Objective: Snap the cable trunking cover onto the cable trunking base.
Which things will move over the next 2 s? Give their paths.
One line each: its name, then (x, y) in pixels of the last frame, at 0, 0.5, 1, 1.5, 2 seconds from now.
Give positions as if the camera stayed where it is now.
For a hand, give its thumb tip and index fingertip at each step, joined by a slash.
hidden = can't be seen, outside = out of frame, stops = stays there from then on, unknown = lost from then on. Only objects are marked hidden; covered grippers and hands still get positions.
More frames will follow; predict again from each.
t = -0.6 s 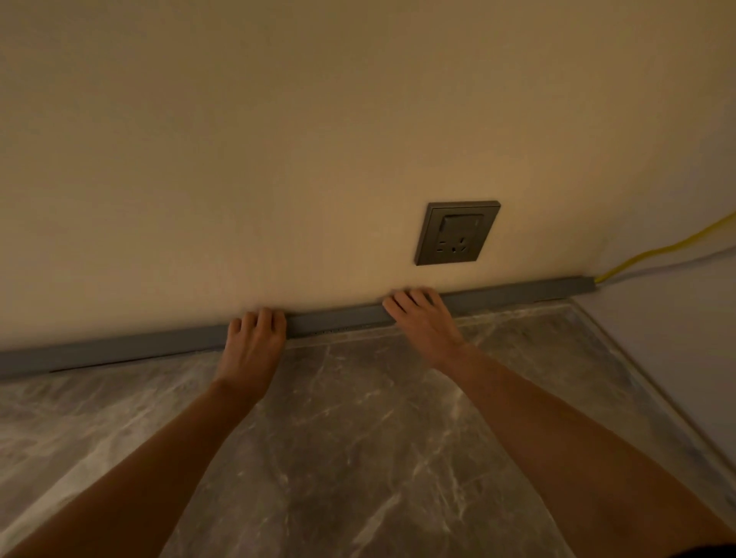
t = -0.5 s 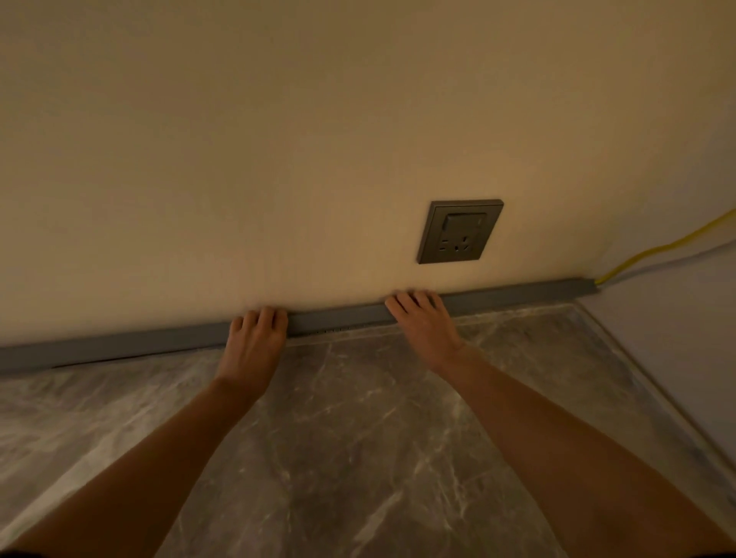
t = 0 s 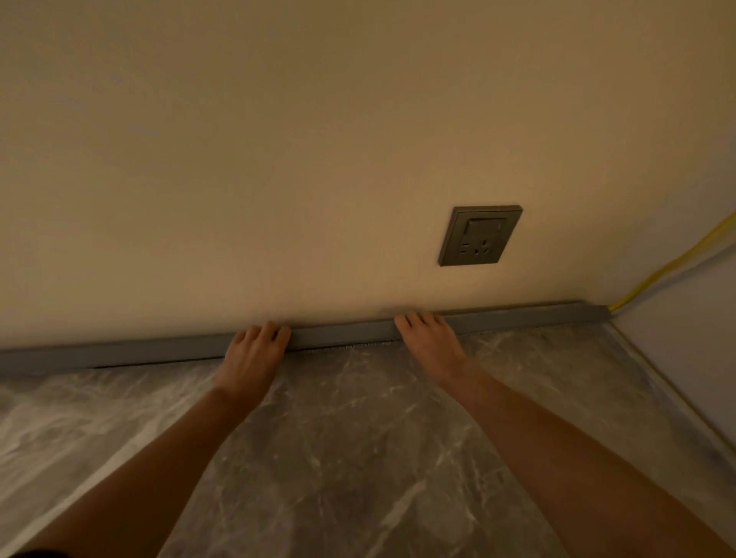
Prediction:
long grey cable trunking with cover: (342, 335) (344, 336) (342, 341) (342, 348) (336, 360)
left hand: (251, 380)/(272, 347) (250, 389)/(277, 341) (272, 364)/(280, 320) (280, 366)/(288, 329) (297, 337)/(286, 312)
right hand: (426, 368)/(409, 334) (417, 363)/(404, 329) (413, 365)/(410, 342) (415, 406)/(413, 355) (392, 343)/(390, 313)

